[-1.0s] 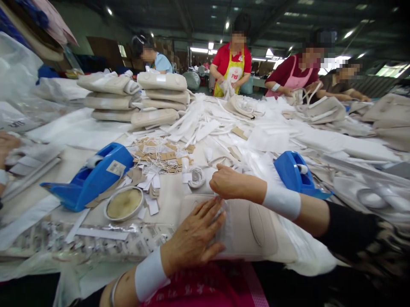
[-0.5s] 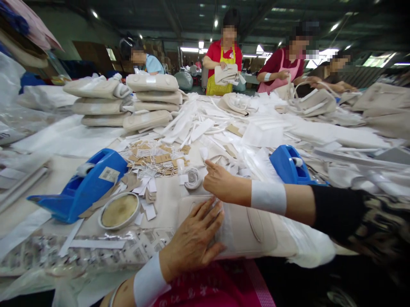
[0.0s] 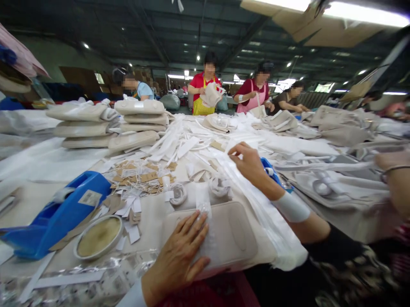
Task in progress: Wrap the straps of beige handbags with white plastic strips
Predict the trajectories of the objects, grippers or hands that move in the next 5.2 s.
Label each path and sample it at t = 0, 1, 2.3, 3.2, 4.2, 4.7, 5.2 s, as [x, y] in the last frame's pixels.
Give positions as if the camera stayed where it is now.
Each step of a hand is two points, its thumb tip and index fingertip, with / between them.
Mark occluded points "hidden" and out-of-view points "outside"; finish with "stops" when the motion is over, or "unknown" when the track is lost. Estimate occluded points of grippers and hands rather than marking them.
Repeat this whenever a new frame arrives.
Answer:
beige handbag: [210, 235] [209, 228] [214, 238] [214, 238] [209, 235] [202, 237] [211, 234]
translucent plastic band: [206, 223] [209, 217] [209, 234] [210, 232] [205, 236] stops
left hand: [204, 257]/[212, 227] [206, 251]/[212, 227] [204, 260]/[209, 227] [205, 262]/[210, 229] [171, 225]/[160, 208] [165, 227]/[155, 208] [231, 199]/[245, 195]

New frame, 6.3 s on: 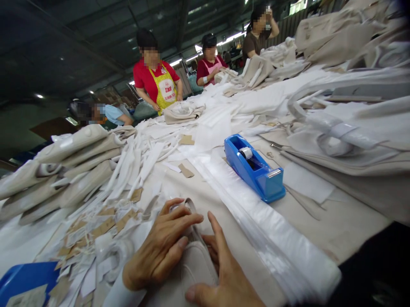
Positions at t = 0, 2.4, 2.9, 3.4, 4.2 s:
beige handbag: [183, 273] hidden hidden outside [175, 285]
white foam strip: hidden hidden hidden [198, 269] [225, 259]
right hand: [189, 300]/[211, 216] [116, 160]/[121, 154] unknown

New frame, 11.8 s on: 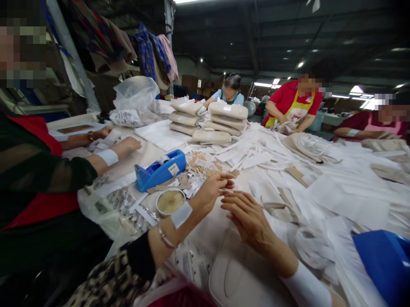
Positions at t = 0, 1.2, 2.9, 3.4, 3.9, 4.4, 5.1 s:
beige handbag: [253, 273] [248, 252] hidden hidden hidden [252, 261] [249, 258]
white foam strip: hidden hidden hidden hidden [252, 154] [185, 231] [205, 255]
left hand: [232, 185]/[236, 182] [234, 252]/[228, 221] [261, 166]/[259, 161] [262, 160]/[261, 158] [257, 147]/[264, 138] [190, 214]/[205, 192] [221, 239]/[230, 216]
right hand: [229, 215]/[223, 211] [219, 224]/[224, 234] unknown

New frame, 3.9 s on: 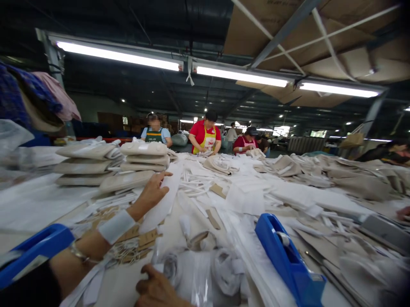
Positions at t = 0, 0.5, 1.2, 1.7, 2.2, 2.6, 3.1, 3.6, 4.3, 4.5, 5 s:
beige handbag: hidden outside outside outside outside outside outside outside outside [187, 306] [194, 280]
white foam strip: [163, 196] outside outside outside outside outside outside hidden hidden hidden hidden
left hand: [166, 188]/[172, 177] outside/[79, 300] outside outside outside outside outside outside outside outside unknown

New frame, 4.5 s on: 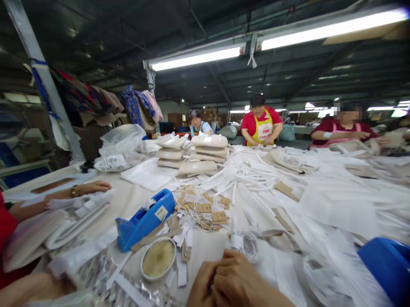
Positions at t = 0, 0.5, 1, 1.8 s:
beige handbag: [272, 288] [271, 269] [273, 295] outside
right hand: [213, 288]/[224, 297] [204, 269]/[214, 285] [212, 286]/[223, 294] [258, 233]/[247, 236]

